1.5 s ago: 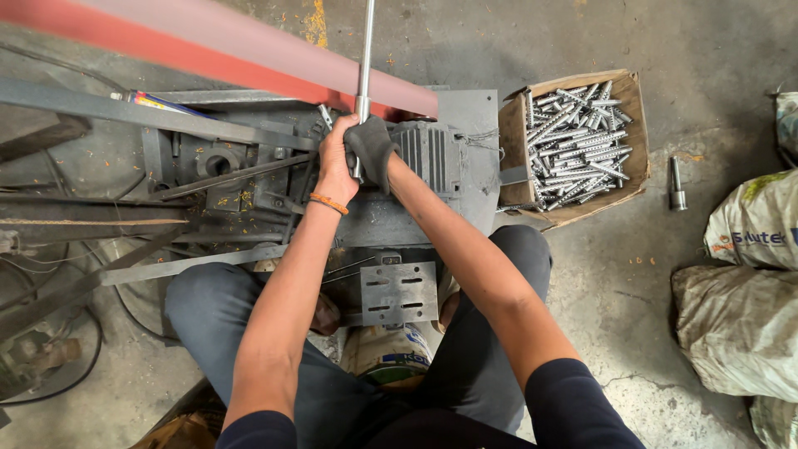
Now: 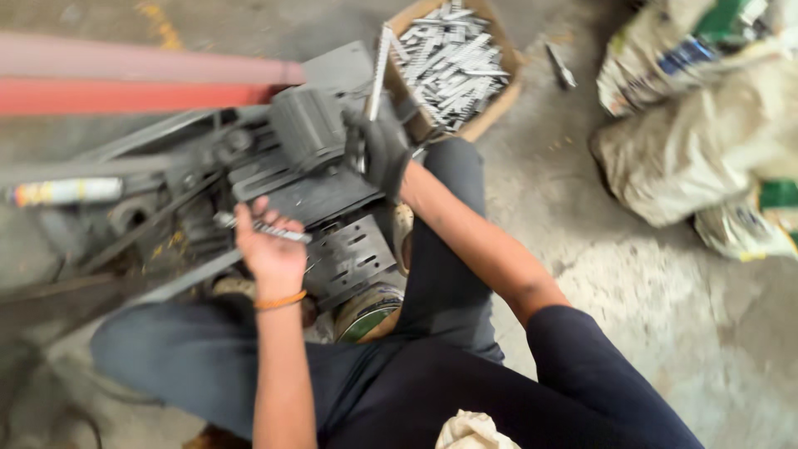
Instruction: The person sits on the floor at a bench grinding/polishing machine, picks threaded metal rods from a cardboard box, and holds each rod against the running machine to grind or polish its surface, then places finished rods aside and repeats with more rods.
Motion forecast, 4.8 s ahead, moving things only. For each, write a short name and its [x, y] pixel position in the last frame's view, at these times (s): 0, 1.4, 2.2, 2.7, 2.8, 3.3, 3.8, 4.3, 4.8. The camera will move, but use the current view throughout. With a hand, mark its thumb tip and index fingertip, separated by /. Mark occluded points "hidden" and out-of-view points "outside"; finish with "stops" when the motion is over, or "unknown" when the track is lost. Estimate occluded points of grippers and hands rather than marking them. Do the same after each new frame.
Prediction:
metal rod holder tool: [367, 137] [321, 183] [250, 127] [247, 124] [244, 123] [247, 124] [249, 129] [244, 121] [228, 99]
threaded metal rod: [379, 72] [246, 119] [205, 54] [206, 52] [203, 51] [206, 52] [207, 54] [202, 47] [185, 22]
left hand: [236, 207]/[260, 208] [286, 132]/[307, 131] [234, 102]/[252, 105] [234, 101]/[248, 104] [233, 100]/[246, 103] [233, 101]/[247, 105] [236, 107]/[250, 110] [230, 100]/[245, 104] [213, 76]/[228, 79]
right hand: [349, 111]/[355, 124] [316, 209]/[328, 213] [231, 127]/[241, 130] [227, 123]/[238, 125] [225, 123]/[236, 123] [218, 119]/[228, 117] [220, 118]/[231, 117] [219, 117]/[230, 124] [209, 101]/[221, 111]

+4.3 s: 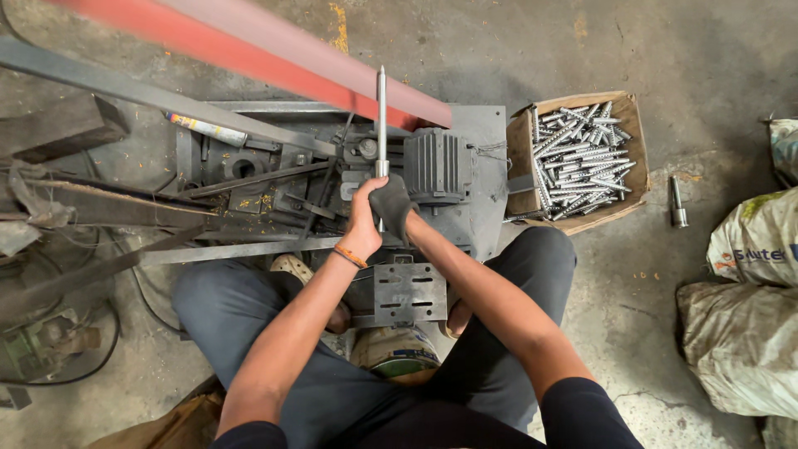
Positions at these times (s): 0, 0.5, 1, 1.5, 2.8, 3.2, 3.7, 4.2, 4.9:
metal rod holder tool: [382, 188] [379, 164] [386, 151] [386, 139] [389, 118] [386, 116] [382, 114] [383, 112] [382, 148]
threaded metal rod: [382, 114] [379, 89] [387, 75] [388, 65] [397, 45] [395, 42] [393, 41] [393, 39] [382, 69]
left hand: [383, 173]/[392, 177] [380, 147]/[390, 151] [388, 133]/[397, 137] [387, 120]/[394, 125] [387, 93]/[394, 102] [384, 91]/[389, 108] [381, 95]/[376, 113] [381, 95]/[377, 112] [371, 129]/[381, 136]
right hand: [361, 174]/[366, 180] [360, 156]/[364, 167] [368, 145]/[368, 155] [365, 134]/[365, 144] [364, 110]/[367, 119] [367, 104]/[374, 120] [365, 103]/[372, 120] [365, 101]/[370, 119] [359, 140]/[364, 154]

